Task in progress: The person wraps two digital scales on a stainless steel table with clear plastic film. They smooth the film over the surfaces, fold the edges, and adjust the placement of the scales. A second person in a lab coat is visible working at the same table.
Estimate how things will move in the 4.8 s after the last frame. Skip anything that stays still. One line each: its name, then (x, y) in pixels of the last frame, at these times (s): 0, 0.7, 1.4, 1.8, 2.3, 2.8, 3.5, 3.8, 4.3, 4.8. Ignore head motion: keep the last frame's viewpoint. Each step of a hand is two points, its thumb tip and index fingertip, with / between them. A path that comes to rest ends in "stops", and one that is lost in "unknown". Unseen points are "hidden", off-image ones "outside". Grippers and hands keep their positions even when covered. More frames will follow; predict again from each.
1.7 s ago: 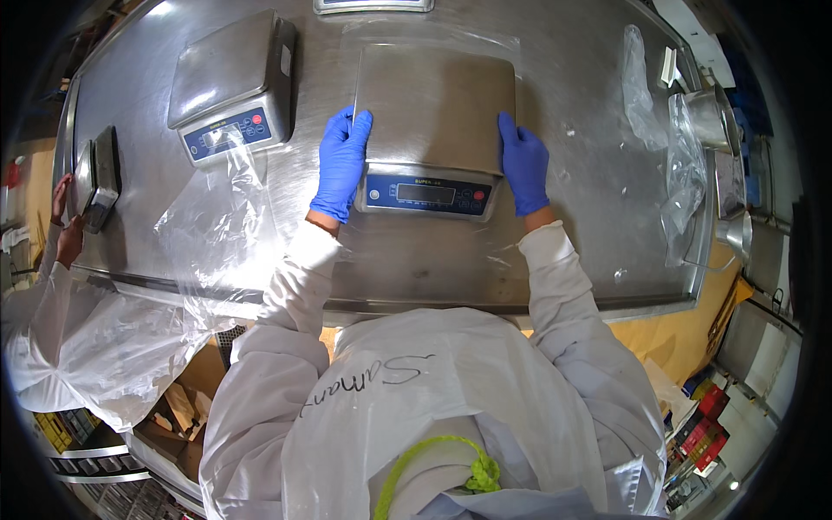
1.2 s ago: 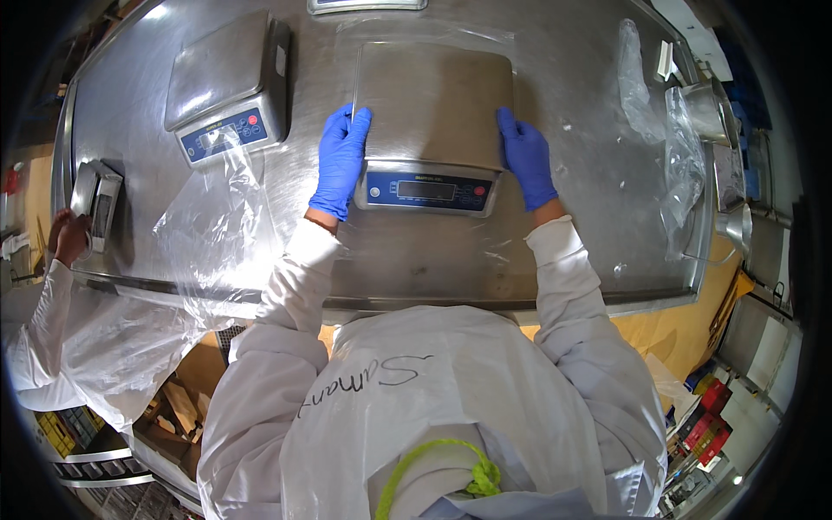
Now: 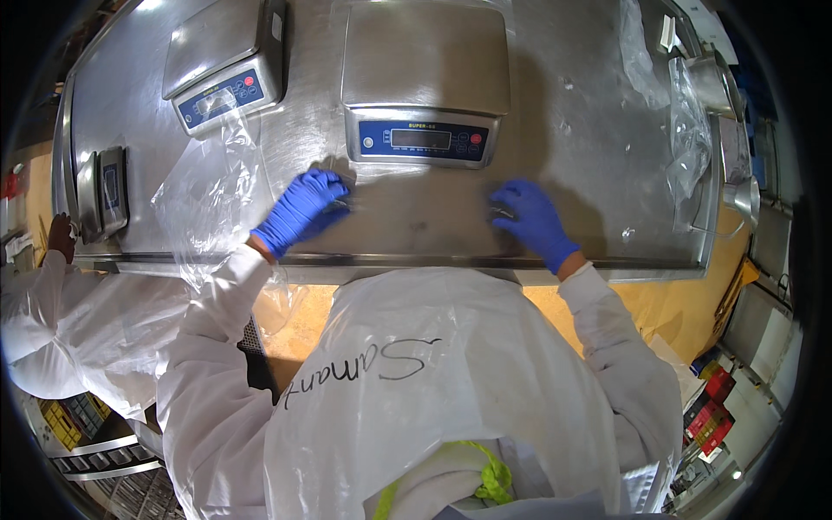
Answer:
clear plastic film sheet: (421, 195) (422, 160) (422, 144) (422, 144) (423, 138) (423, 123) (426, 122) (424, 121) (426, 1) (421, 4)
left hand: (341, 199)/(344, 184) (328, 132)/(331, 130) (345, 68)/(342, 83) (364, 55)/(351, 65) (347, 126)/(334, 124) (341, 103)/(337, 105) (358, 127)/(351, 114) (347, 103)/(350, 99) outside outside
right hand: (502, 209)/(504, 191) (518, 139)/(516, 138) (503, 72)/(506, 91) (488, 56)/(498, 79) (511, 135)/(515, 131) (512, 112)/(513, 109) (506, 135)/(506, 126) (509, 108)/(501, 107) (515, 4)/(517, 3) outside

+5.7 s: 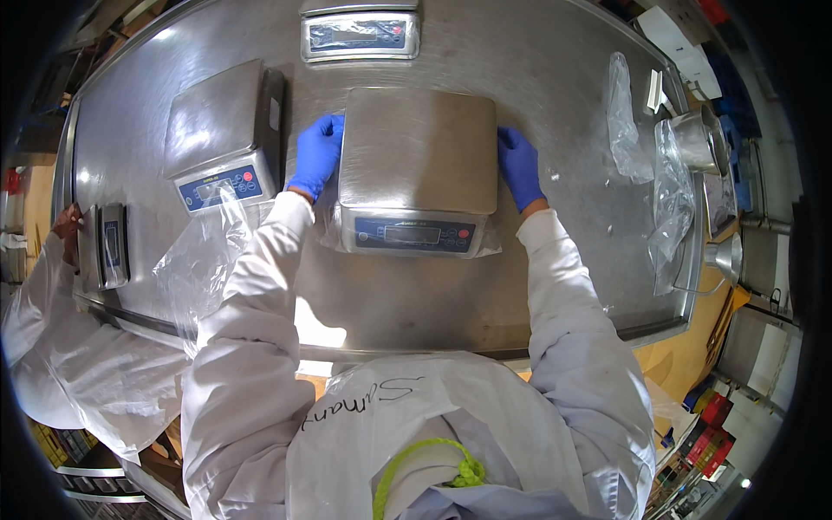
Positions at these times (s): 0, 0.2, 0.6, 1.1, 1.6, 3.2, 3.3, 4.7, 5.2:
clear plastic film sheet: (419, 130) (415, 169) (416, 174) (415, 220) (413, 224) (459, 193) (461, 194) (460, 184) (464, 180)
left hand: (343, 125)/(343, 125) (323, 134)/(325, 129) (319, 104)/(358, 104) (304, 235)/(315, 211) (309, 199)/(328, 188) (494, 129)/(498, 126) (491, 122)/(498, 119) (472, 122)/(472, 122) (495, 137)/(472, 111)
right hand: (495, 138)/(494, 131) (531, 130)/(522, 127) (519, 111)/(480, 107) (528, 236)/(513, 216) (525, 202)/(500, 197) (491, 252)/(497, 254) (490, 250)/(495, 252) (470, 244)/(479, 243) (488, 240)/(491, 235)

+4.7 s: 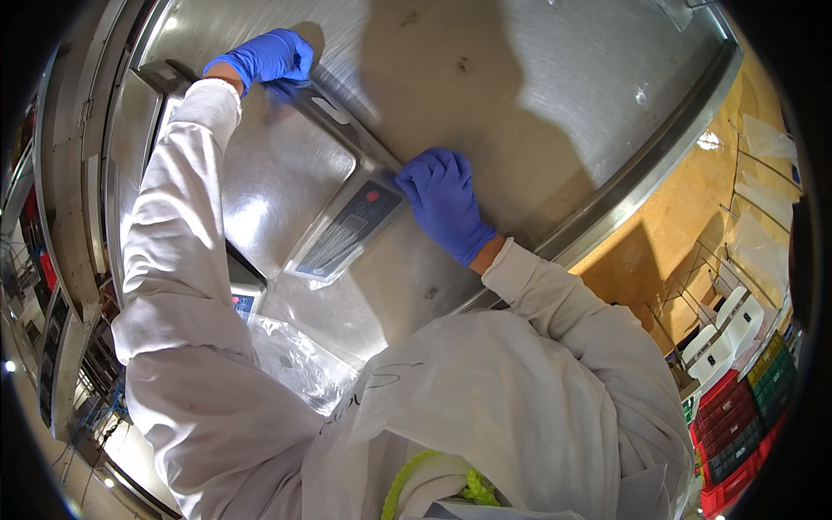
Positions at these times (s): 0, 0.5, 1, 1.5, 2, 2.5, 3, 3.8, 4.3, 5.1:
clear plastic film sheet: (348, 135) (336, 138) (334, 130) (320, 250) (281, 203) (298, 194) (288, 209) (285, 199) (284, 210) (303, 236)
left hand: (299, 79)/(301, 77) (311, 76)/(280, 80) (309, 60)/(284, 79) (195, 255)/(185, 242) (324, 260)/(311, 273) (331, 259)/(328, 267) (326, 260)/(329, 271) (330, 260)/(329, 260) (316, 265)/(321, 268) (317, 259)/(316, 259)
right hand: (405, 181)/(407, 174) (403, 172)/(406, 159) (383, 198)/(372, 150) (390, 255)/(379, 252) (199, 206)/(196, 205) (236, 173)/(235, 174) (229, 188)/(232, 187) (223, 162)/(233, 166) (228, 172)/(230, 174) (284, 285)/(284, 267)

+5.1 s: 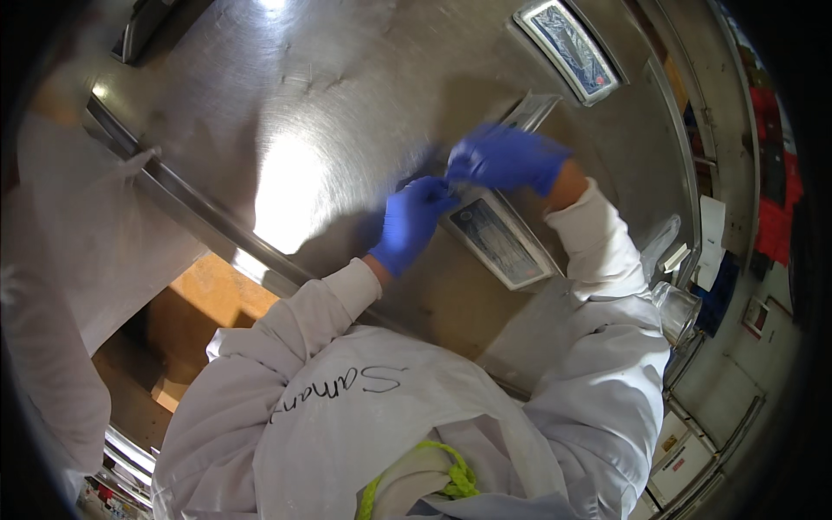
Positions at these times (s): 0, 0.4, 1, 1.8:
clear plastic film sheet: (489, 195) (498, 153) (498, 200) (515, 242)
left hand: (453, 199)/(443, 190) (455, 225)/(460, 202) (443, 252)/(454, 217) (458, 266)/(483, 244)
right hand: (452, 173)/(457, 165) (513, 84)/(526, 99) (445, 165)/(478, 173) (503, 431)/(496, 431)

